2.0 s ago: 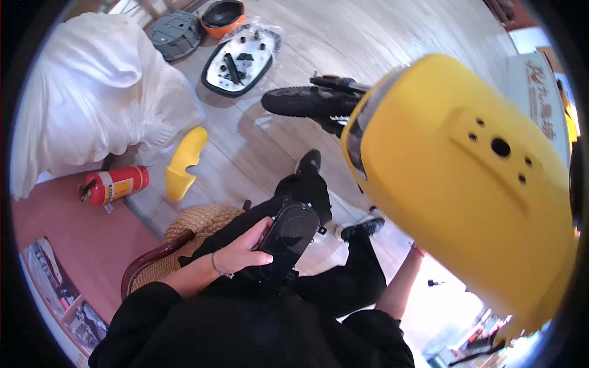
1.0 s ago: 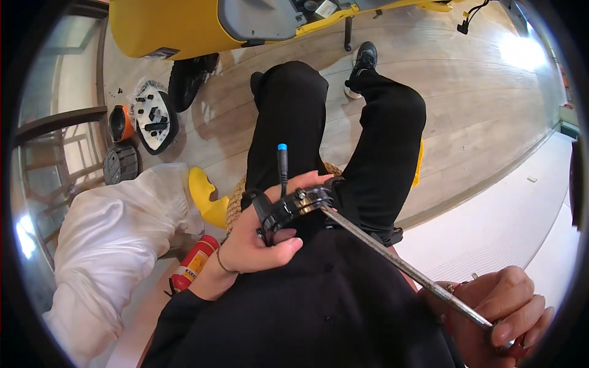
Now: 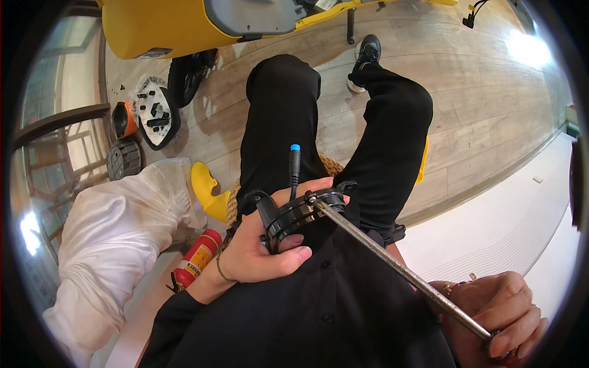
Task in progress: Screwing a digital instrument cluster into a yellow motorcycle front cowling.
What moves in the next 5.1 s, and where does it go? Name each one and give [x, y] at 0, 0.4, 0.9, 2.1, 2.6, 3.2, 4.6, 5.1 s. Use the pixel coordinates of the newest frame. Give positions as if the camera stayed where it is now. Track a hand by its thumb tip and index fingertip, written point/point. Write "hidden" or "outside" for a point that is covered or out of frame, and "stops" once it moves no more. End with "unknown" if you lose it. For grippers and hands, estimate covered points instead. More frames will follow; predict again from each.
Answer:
black digital instrument cluster: [298, 216] [296, 212] [273, 189] [269, 188] [273, 189] [281, 191] [273, 193] [271, 194]
red-handled screwdriver: [451, 308] [440, 299] [419, 259] [405, 233] [410, 230] [405, 231] [364, 199] [338, 208]
left hand: [300, 257]/[318, 175] [309, 248]/[308, 161] [281, 219]/[282, 161] [278, 210]/[283, 158] [283, 211]/[290, 158] [290, 211]/[297, 163] [277, 184]/[266, 180] [275, 175]/[248, 154]

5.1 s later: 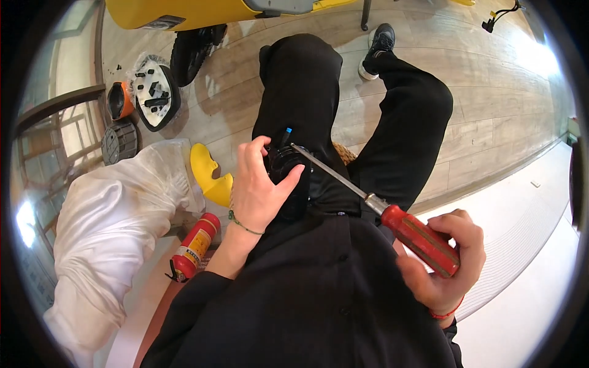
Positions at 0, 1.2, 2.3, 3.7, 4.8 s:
black digital instrument cluster: [291, 182] [294, 164] [285, 188] [293, 183] [272, 175]
red-handled screwdriver: [377, 204] [387, 216] [352, 218] [484, 236] [373, 170]
yellow front cowling with oval opening: hidden [451, 147] [451, 147] [451, 147] [401, 142]
left hand: [295, 163]/[267, 139] [275, 144]/[287, 140] [275, 149]/[285, 141] [279, 150]/[288, 145] [248, 145]/[257, 138]
right hand: [398, 257]/[438, 228] [367, 270]/[397, 216] [374, 259]/[405, 223] [530, 218]/[530, 209] [397, 158]/[393, 159]

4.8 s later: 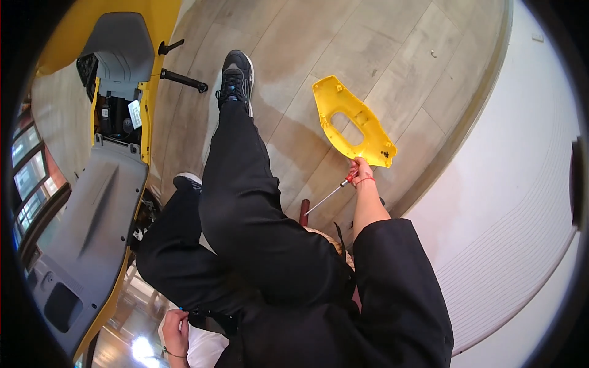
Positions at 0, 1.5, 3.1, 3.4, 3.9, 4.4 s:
black digital instrument cluster: [208, 322] [220, 318] [230, 330] [239, 330] [242, 334] [242, 334]
red-handled screwdriver: [339, 188] [313, 341] outside outside stops
yellow front cowling with oval opening: [354, 124] [238, 273] [229, 276] stops
left hand: [186, 320]/[185, 317] [203, 319]/[201, 318] [210, 317]/[211, 310] [223, 319]/[223, 310] [230, 326]/[227, 314] [231, 326]/[228, 315]
right hand: [357, 154]/[354, 157] [282, 317]/[279, 309] unknown

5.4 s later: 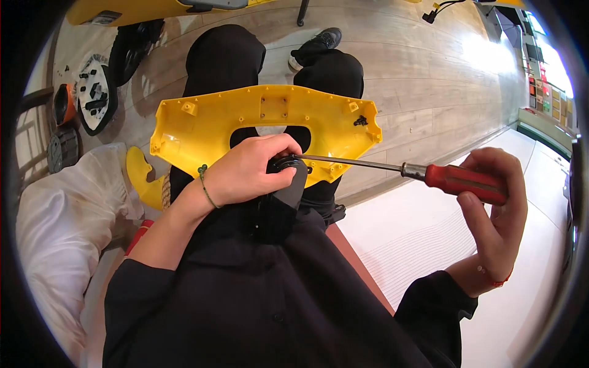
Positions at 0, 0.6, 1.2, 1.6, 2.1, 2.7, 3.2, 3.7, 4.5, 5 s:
red-handled screwdriver: [407, 169] [399, 179] [401, 169] [399, 169] [402, 170] [398, 169] [402, 168] [395, 170] [396, 166] [398, 161]
right hand: [470, 186]/[480, 157] [455, 204]/[471, 174] [452, 192]/[476, 159] [458, 181]/[473, 156] [452, 183]/[471, 151] [450, 191]/[460, 157] [454, 188]/[465, 156] [444, 195]/[461, 160] [453, 183]/[468, 160] [445, 181]/[471, 149]

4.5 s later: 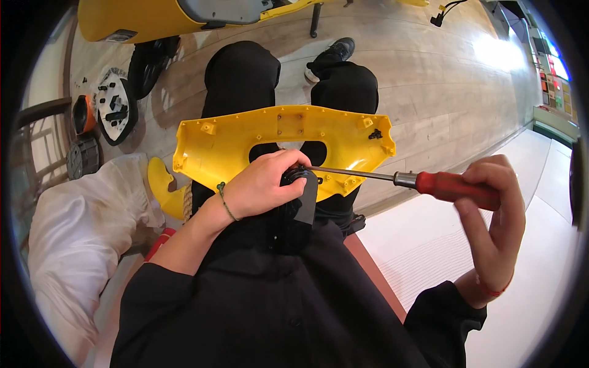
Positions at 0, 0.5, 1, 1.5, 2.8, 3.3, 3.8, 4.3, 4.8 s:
black digital instrument cluster: [295, 210] [295, 210] hidden hidden [321, 211] stops
red-handled screwdriver: [404, 179] [406, 175] [405, 174] [407, 179] [364, 198] [363, 198] [361, 194] [365, 199] [370, 196]
right hand: [460, 194]/[475, 170] [452, 193]/[477, 160] [458, 186]/[477, 158] [453, 210]/[481, 147] [338, 205]/[344, 196] [340, 206]/[347, 198] [337, 202]/[344, 197] [340, 199]/[341, 199] [341, 198]/[343, 200]

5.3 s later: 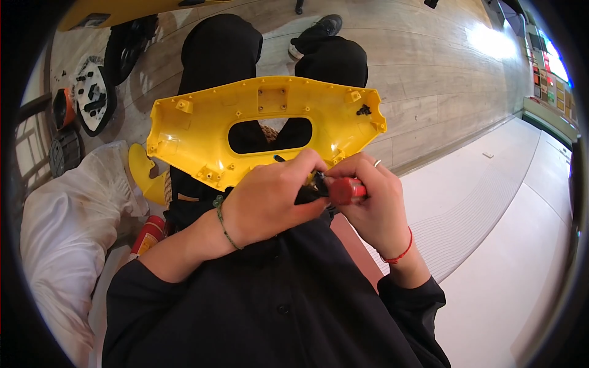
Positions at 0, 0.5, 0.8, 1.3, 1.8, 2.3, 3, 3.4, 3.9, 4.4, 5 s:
black digital instrument cluster: [311, 189] [292, 180] [293, 180] [289, 179] [283, 174] [283, 185] [291, 180] [292, 185] stops
red-handled screwdriver: [348, 191] [449, 193] [443, 228] [419, 220] [415, 216] [416, 214] [419, 214] [418, 216] [415, 214] [411, 207] [409, 212]
left hand: [322, 206]/[322, 171] [304, 193]/[310, 161] [303, 195]/[316, 159] [296, 192]/[313, 157] [295, 190]/[306, 154] [289, 175]/[311, 154] [303, 201]/[313, 162] [307, 209]/[314, 164] [307, 210]/[310, 161] stops
right hand: [333, 188]/[340, 177] [494, 216]/[475, 185] [490, 255]/[478, 229] [466, 246]/[454, 224] [456, 247]/[462, 217] [473, 245]/[472, 221] [481, 227]/[470, 218] [469, 225]/[469, 211] [461, 218]/[462, 204] [465, 219]/[461, 209] [457, 215]/[454, 206]

